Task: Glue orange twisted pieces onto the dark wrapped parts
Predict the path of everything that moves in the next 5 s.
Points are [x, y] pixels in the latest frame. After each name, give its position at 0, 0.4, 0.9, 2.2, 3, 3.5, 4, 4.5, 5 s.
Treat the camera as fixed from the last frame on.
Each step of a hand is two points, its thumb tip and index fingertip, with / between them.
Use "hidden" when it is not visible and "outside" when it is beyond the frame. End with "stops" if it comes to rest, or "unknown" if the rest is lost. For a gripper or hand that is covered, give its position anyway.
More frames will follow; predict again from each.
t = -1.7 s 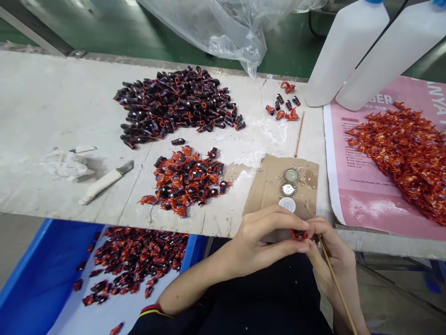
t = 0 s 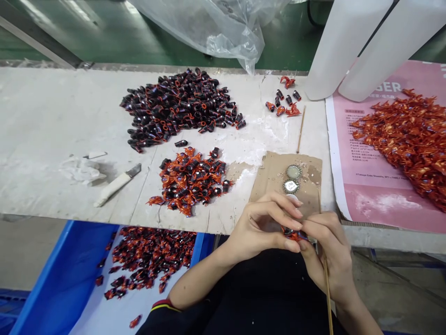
long wooden glue stick: [328, 288] [325, 287] [323, 254] hidden [351, 216] [342, 213] [339, 214] [336, 215] [337, 217]
dark wrapped part with orange piece: [293, 234] [294, 235] [279, 212] hidden hidden hidden hidden hidden hidden
dark wrapped part: hidden hidden hidden [170, 135] [269, 209] [278, 215] stops
left hand: [308, 258]/[303, 236] [306, 259]/[303, 234] [295, 224]/[290, 210] [176, 141]/[181, 134] [278, 218]/[280, 201] [288, 224]/[285, 207] stops
right hand: [297, 235]/[289, 231] [296, 242]/[291, 235] [298, 221]/[302, 213] unknown

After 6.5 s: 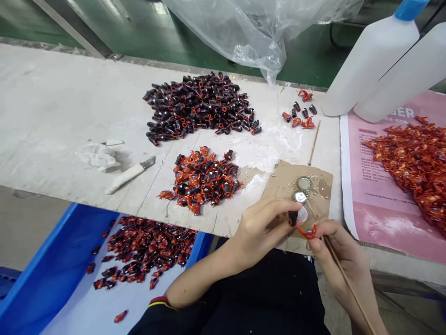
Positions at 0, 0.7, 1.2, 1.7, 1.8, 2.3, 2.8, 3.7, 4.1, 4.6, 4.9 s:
long wooden glue stick: [339, 267] [331, 276] [325, 274] [328, 271] [329, 272] [325, 275] [323, 271] [329, 262] [332, 257] [331, 278] [333, 284]
crumpled white tissue: [99, 155] [99, 155] [99, 155] [99, 155] [99, 155] [99, 155] [99, 155] [80, 149] [73, 146] [243, 245] [247, 255]
dark wrapped part: [293, 217] hidden hidden [296, 230] [296, 231] [295, 229] [289, 229] [240, 213] stops
orange twisted piece: [307, 233] hidden hidden [303, 231] [303, 232] [301, 231] [298, 231] [241, 220] stops
left hand: [297, 222]/[303, 212] [306, 239]/[312, 227] [304, 237]/[314, 236] [309, 244]/[308, 232] [312, 249]/[306, 235] [309, 246]/[300, 237] [311, 249]/[300, 232] [142, 147]/[137, 147] [99, 145]/[98, 142] [254, 249]/[270, 238] [263, 255]/[269, 229]
right hand: [306, 233]/[308, 242] [298, 230]/[298, 238] [293, 229]/[295, 237] [295, 234]/[290, 225] [295, 237]/[290, 226] [294, 235]/[292, 235] [293, 234]/[285, 225] unknown

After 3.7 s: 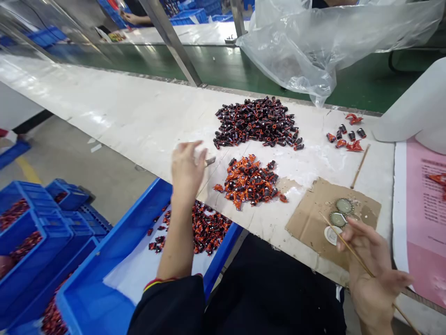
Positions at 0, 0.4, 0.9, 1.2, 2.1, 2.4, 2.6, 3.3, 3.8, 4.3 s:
long wooden glue stick: [370, 287] [374, 282] [372, 301] [373, 309] [380, 315] [372, 330] outside [387, 324] [396, 324] [432, 327]
crumpled white tissue: [189, 146] [183, 143] [303, 226] [303, 234] [308, 247] [308, 268] [304, 271] [303, 240] [303, 251] [274, 208]
left hand: [214, 149]/[210, 148] [193, 144]/[192, 142] [294, 246]/[310, 240] [301, 254]/[309, 233] [312, 259]/[301, 249] [310, 275]/[298, 269] [311, 286]/[298, 280] [313, 257]/[311, 252] [318, 271]/[309, 275] [295, 225]/[283, 232]

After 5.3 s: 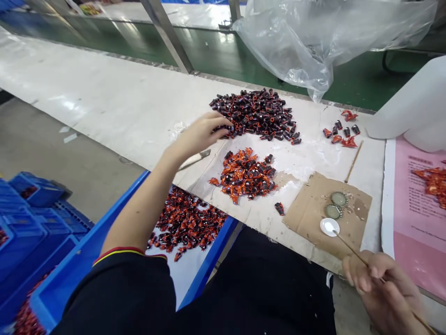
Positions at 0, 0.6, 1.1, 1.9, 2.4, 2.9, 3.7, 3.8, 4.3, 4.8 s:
long wooden glue stick: [385, 283] [416, 265] [407, 268] [406, 250] [397, 249] [391, 251] stops
dark wrapped part: hidden [265, 132] [285, 181] [318, 225] [318, 228] [319, 233] [322, 236] [322, 235] [322, 233] [322, 231]
left hand: [229, 129]/[230, 128] [266, 139]/[268, 135] [295, 189]/[298, 180] [323, 239]/[328, 226] [322, 239]/[329, 228] [321, 240]/[329, 232] [327, 247]/[330, 236] [327, 247]/[331, 235] [327, 245]/[330, 232] [330, 245]/[331, 231]
right hand: [382, 280]/[369, 281] [424, 265]/[383, 253] [367, 243]/[359, 238] [402, 236]/[393, 235] [378, 234]/[371, 230] [383, 236]/[376, 236] [392, 240]/[384, 239] [391, 239]/[383, 239] [393, 243]/[385, 242] [387, 239]/[378, 241]

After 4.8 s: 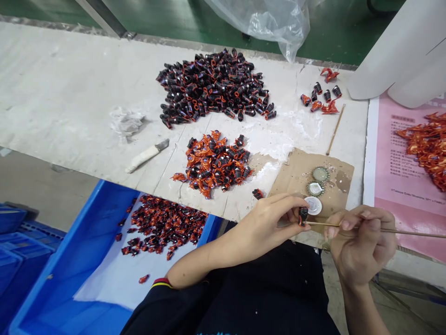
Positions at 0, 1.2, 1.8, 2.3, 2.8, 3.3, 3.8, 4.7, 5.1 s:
long wooden glue stick: [376, 230] [375, 230] [374, 233] outside [439, 158] [383, 259] [346, 253] [344, 257] [339, 255]
dark wrapped part: [303, 215] [303, 217] [303, 214] [289, 205] [279, 198] [309, 211] [308, 214] [321, 226] [316, 220]
orange twisted piece: hidden hidden hidden hidden hidden [345, 203] [315, 215] [315, 226] [311, 220]
left hand: [311, 229]/[312, 214] [315, 234]/[312, 214] [311, 230]/[310, 213] [297, 216]/[301, 201] [289, 207]/[287, 192] [315, 222]/[321, 205] [316, 221]/[324, 208] [334, 244]/[340, 224] [325, 233]/[329, 224]
right hand: [370, 216]/[361, 219] [362, 215]/[361, 218] [360, 220]/[359, 223] outside [405, 146]/[411, 153] [345, 208]/[345, 204] [317, 226]/[312, 224] [322, 227]/[322, 234] [316, 226]/[322, 228]

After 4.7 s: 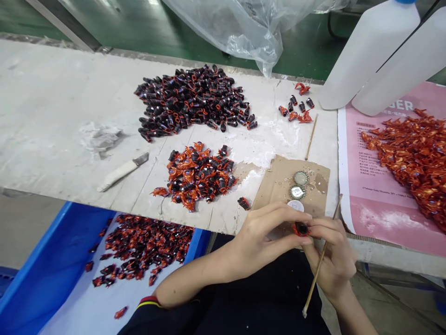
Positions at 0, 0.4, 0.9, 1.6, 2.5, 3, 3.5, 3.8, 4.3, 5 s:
long wooden glue stick: [323, 256] [319, 255] [321, 266] [321, 270] [327, 242] [358, 221] [353, 221] [352, 230] [359, 224] [351, 219]
dark wrapped part: [301, 228] [296, 223] [292, 234] [296, 232] [266, 211] hidden hidden hidden hidden hidden
orange twisted piece: [295, 229] [292, 224] [300, 239] [303, 237] [270, 212] hidden hidden hidden hidden hidden
dark wrapped part: hidden hidden hidden hidden hidden hidden [223, 125] [219, 141] [267, 209] [284, 219]
left hand: [312, 245]/[316, 225] [304, 235]/[307, 226] [315, 259]/[295, 245] [312, 254]/[304, 239] [282, 225]/[273, 207] [216, 175]/[212, 165] [218, 130]/[228, 134] [229, 148]/[229, 142] [277, 222]/[281, 199] [293, 232]/[296, 213]
right hand: [303, 229]/[302, 236] [298, 228]/[302, 231] [295, 242]/[294, 228] [300, 237]/[295, 242] [310, 219]/[300, 211] [352, 218]/[334, 198] [351, 216]/[348, 196] [341, 217]/[343, 200] [353, 214]/[351, 210] [335, 210]/[333, 208]

